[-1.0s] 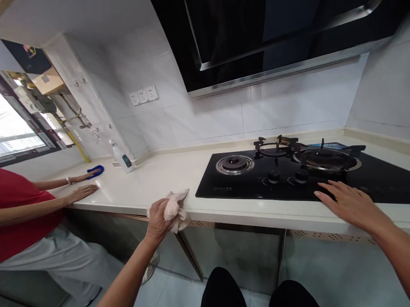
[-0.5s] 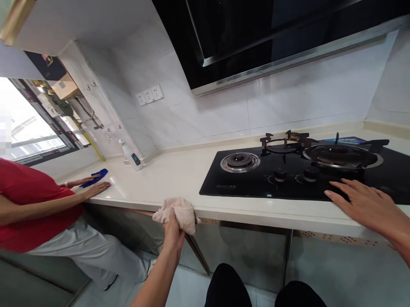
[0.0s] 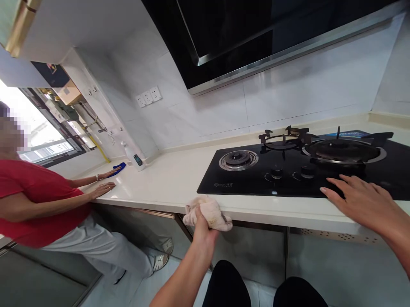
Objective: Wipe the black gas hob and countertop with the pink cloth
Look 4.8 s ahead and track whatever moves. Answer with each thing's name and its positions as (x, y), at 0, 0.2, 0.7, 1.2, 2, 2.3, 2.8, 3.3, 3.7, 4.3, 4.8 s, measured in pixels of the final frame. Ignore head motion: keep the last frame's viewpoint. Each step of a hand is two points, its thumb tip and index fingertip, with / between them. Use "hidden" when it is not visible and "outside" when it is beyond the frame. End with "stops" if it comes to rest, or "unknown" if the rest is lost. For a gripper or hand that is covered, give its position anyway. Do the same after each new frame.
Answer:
pink cloth: (225, 216) (253, 218) (212, 213) (179, 209) (277, 229) (271, 253) (325, 252) outside outside (303, 236) (248, 233)
right hand: (326, 188)/(330, 179) (326, 187)/(329, 179) (326, 188)/(327, 180) (324, 189)/(327, 179) (325, 186)/(326, 180) (331, 188)/(327, 182) (296, 271)/(335, 238) outside outside (304, 225)/(306, 220) (257, 223)/(270, 218)

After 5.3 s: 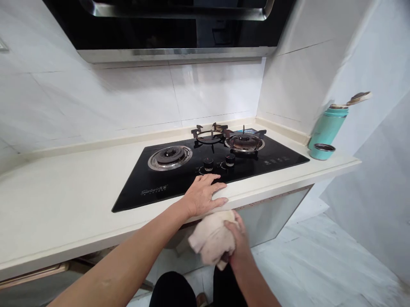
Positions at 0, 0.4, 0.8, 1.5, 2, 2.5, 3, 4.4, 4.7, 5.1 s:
pink cloth: (213, 238) (254, 245) (249, 187) (232, 187) (284, 170) (223, 194) (166, 215) (185, 207) (184, 209) (100, 231)
left hand: (226, 201)/(226, 186) (226, 202)/(226, 187) (226, 201)/(225, 187) (227, 205)/(224, 184) (229, 203)/(224, 181) (205, 204)/(205, 187) (158, 199)/(161, 186) (202, 202)/(193, 187) (193, 202)/(190, 190) (104, 216)/(103, 208)
right hand: (225, 220)/(228, 209) (260, 230)/(264, 216) (262, 176)/(256, 168) (230, 189)/(230, 181) (282, 166)/(283, 164) (217, 192)/(218, 187) (146, 216)/(147, 203) (207, 189)/(198, 184) (205, 189)/(199, 184) (202, 193)/(199, 184)

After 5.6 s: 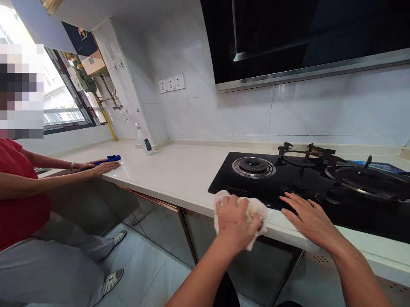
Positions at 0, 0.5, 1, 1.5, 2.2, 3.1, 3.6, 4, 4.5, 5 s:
pink cloth: (242, 217) (263, 225) (235, 215) (236, 216) (250, 219) (180, 201) (284, 230) (269, 223) (256, 201) (254, 203)
left hand: (256, 215)/(248, 205) (278, 229)/(268, 212) (245, 216)/(237, 204) (246, 217)/(237, 204) (266, 228)/(253, 211) (186, 202)/(181, 191) (305, 253)/(291, 224) (278, 221)/(267, 202) (272, 199)/(262, 185) (266, 201)/(260, 184)
right hand: (284, 211)/(279, 200) (286, 210)/(280, 200) (282, 211)/(279, 200) (283, 211)/(279, 200) (286, 208)/(281, 201) (284, 212)/(281, 202) (290, 205)/(280, 201) (290, 205)/(280, 202) (287, 206)/(280, 202) (286, 206)/(281, 202)

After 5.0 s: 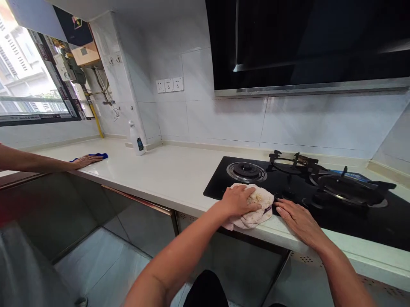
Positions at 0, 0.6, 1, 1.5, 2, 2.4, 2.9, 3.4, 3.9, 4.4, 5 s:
pink cloth: (249, 206) (244, 206) (239, 206) (221, 201) (277, 218) (224, 206) (306, 236) (322, 243) (219, 213) (317, 248) (264, 230)
left hand: (261, 204)/(255, 188) (226, 199)/(223, 189) (223, 195)/(221, 188) (211, 185)/(215, 182) (215, 186)/(218, 183) (214, 184)/(217, 183) (217, 187)/(217, 184) (219, 188)/(218, 185) (216, 187)/(216, 185) (219, 189)/(218, 186) (219, 189)/(218, 186)
right hand: (278, 209)/(273, 206) (277, 199)/(273, 191) (234, 203)/(236, 195) (214, 191)/(215, 184) (276, 210)/(271, 203) (215, 201)/(215, 190) (313, 231)/(308, 219) (317, 254)/(322, 238) (217, 220)/(212, 213) (327, 264)/(321, 251) (268, 239)/(260, 220)

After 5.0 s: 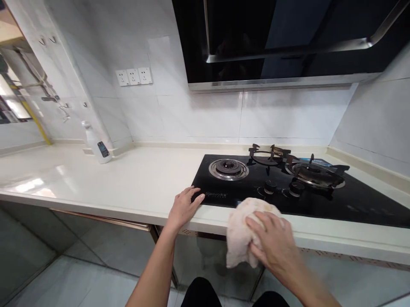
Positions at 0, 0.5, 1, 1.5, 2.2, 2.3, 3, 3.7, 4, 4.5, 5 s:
pink cloth: (251, 230) (199, 227) (220, 199) (226, 202) (212, 183) (202, 180) (202, 204) (185, 201) (179, 201) (169, 199) (148, 198)
left hand: (202, 195)/(201, 191) (195, 190)/(196, 189) (196, 191)/(199, 191) (218, 198)/(216, 186) (223, 185)/(217, 174) (213, 182)/(206, 172) (224, 206)/(218, 192) unknown
right hand: (255, 239)/(247, 221) (202, 226)/(194, 214) (219, 188)/(222, 182) (250, 208)/(247, 202) (250, 209)/(248, 203) (249, 209)/(248, 203) (249, 212)/(248, 204) stops

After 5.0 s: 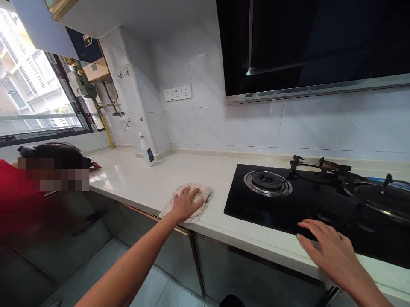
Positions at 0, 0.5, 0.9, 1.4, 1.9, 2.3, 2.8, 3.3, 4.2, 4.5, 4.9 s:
pink cloth: (188, 201) (215, 223) (208, 227) (203, 187) (218, 183) (210, 205) (226, 221) (259, 211) (230, 228) (223, 231) (283, 249)
left hand: (201, 201)/(200, 191) (234, 224)/(229, 208) (218, 228)/(217, 212) (214, 185)/(212, 178) (230, 182)/(227, 176) (224, 206)/(223, 195) (239, 227)/(240, 211) (286, 220)/(278, 203) (247, 233)/(242, 214) (237, 232)/(231, 216) (319, 277)/(303, 242)
right hand: (300, 237)/(297, 228) (300, 238)/(298, 228) (301, 239)/(298, 229) (301, 245)/(297, 231) (300, 237)/(297, 228) (300, 238)/(297, 228) (299, 238)/(296, 227) (302, 231)/(304, 218) (300, 235)/(298, 224) (300, 236)/(297, 224) (311, 235)/(299, 224)

